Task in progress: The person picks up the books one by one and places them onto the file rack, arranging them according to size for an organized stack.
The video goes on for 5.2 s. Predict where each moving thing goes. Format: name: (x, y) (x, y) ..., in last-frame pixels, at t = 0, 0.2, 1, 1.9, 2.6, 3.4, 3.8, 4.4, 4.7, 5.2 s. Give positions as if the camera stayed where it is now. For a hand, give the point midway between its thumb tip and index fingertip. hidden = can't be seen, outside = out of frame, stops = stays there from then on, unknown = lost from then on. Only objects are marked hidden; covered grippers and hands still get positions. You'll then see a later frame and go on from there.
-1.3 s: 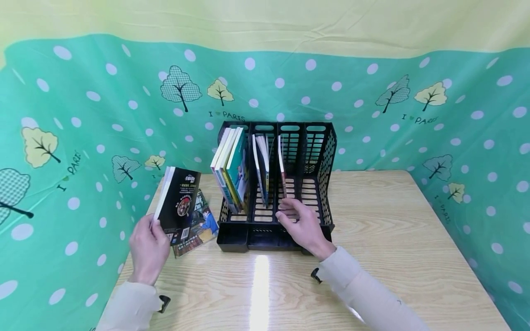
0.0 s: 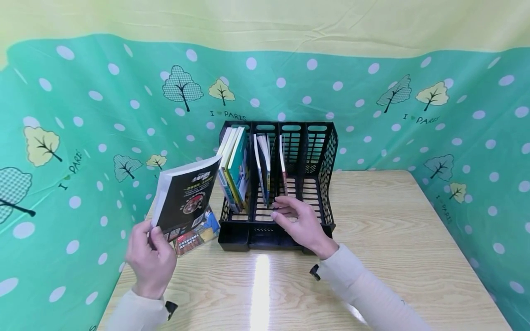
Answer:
paperback book with black cover: (186, 198) (195, 199) (232, 202) (251, 207) (257, 211) (260, 212) (262, 215) (265, 221) (270, 221) (281, 217)
left hand: (149, 225) (158, 225) (195, 223) (213, 223) (218, 222) (223, 220) (227, 223) (231, 231) (226, 232) (210, 231)
right hand: (270, 208) (272, 206) (276, 199) (279, 199) (275, 214) (272, 217) (274, 222) (278, 228) (283, 228) (294, 223)

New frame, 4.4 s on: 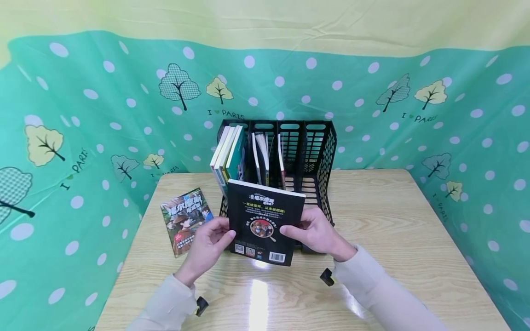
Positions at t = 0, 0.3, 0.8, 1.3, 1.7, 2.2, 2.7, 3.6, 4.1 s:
paperback book with black cover: (264, 222) (269, 222) (280, 217) (291, 210) (298, 206) (306, 200) (312, 193) (314, 182) (311, 178)
left hand: (230, 232) (225, 233) (209, 231) (194, 232) (183, 236) (180, 243) (176, 243) (176, 246) (175, 247)
right hand: (277, 229) (283, 228) (293, 224) (303, 217) (310, 212) (317, 206) (321, 202) (323, 192) (316, 188)

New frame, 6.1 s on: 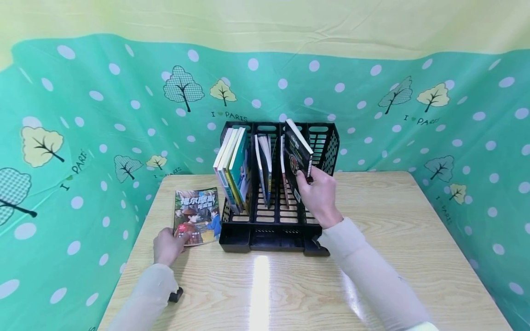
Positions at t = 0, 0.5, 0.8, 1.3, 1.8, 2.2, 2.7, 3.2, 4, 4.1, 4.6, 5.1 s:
book with colorful cartoon front and black back: (197, 217) (196, 215) (196, 213) (195, 211) (192, 210) (191, 205) (187, 203) (185, 202) (184, 201) (181, 200) (190, 195) (222, 193)
left hand: (178, 237) (176, 230) (175, 229) (173, 227) (168, 228) (166, 227) (163, 230) (161, 231) (159, 235) (156, 236) (162, 234) (193, 231)
right hand: (297, 171) (293, 171) (291, 170) (289, 170) (287, 173) (288, 175) (287, 176) (286, 181) (289, 177) (289, 176) (288, 169) (282, 180)

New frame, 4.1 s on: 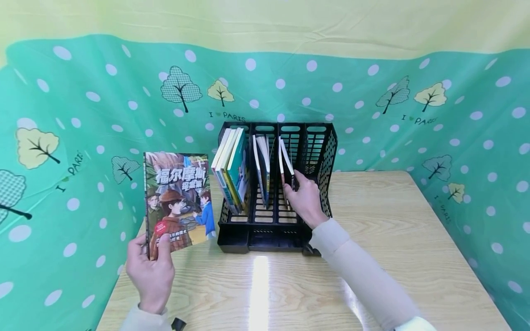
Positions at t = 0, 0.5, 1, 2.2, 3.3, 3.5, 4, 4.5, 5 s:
paperback book with black cover: (287, 166) (287, 155) stops
book with colorful cartoon front and black back: (179, 200) (187, 195) (220, 194) (269, 206) (282, 206) (283, 205) (288, 208) (300, 207) (315, 206)
left hand: (154, 237) (159, 235) (190, 231) (232, 239) (249, 248) (251, 249) (263, 256) (245, 244) (227, 228)
right hand: (287, 177) (286, 169) (279, 180) (277, 196) (290, 200) (291, 201) (300, 201) (311, 205) (327, 207)

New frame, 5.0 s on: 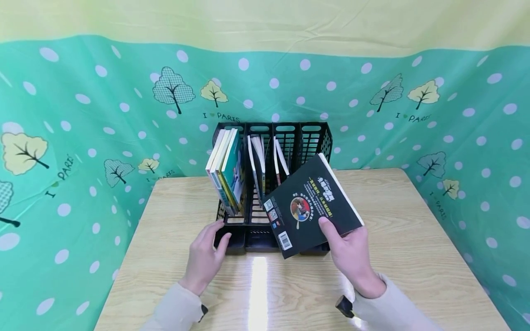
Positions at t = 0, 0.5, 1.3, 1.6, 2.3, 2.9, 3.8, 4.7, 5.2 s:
book with colorful cartoon front and black back: (311, 206) (324, 203) (339, 198) (342, 195) (335, 176) (321, 160) (313, 158) (306, 164) (305, 164)
left hand: (222, 230) (213, 224) stops
right hand: (322, 207) (335, 206) (347, 205) (348, 202) (339, 181) (322, 166) (308, 166) (301, 170) (301, 170)

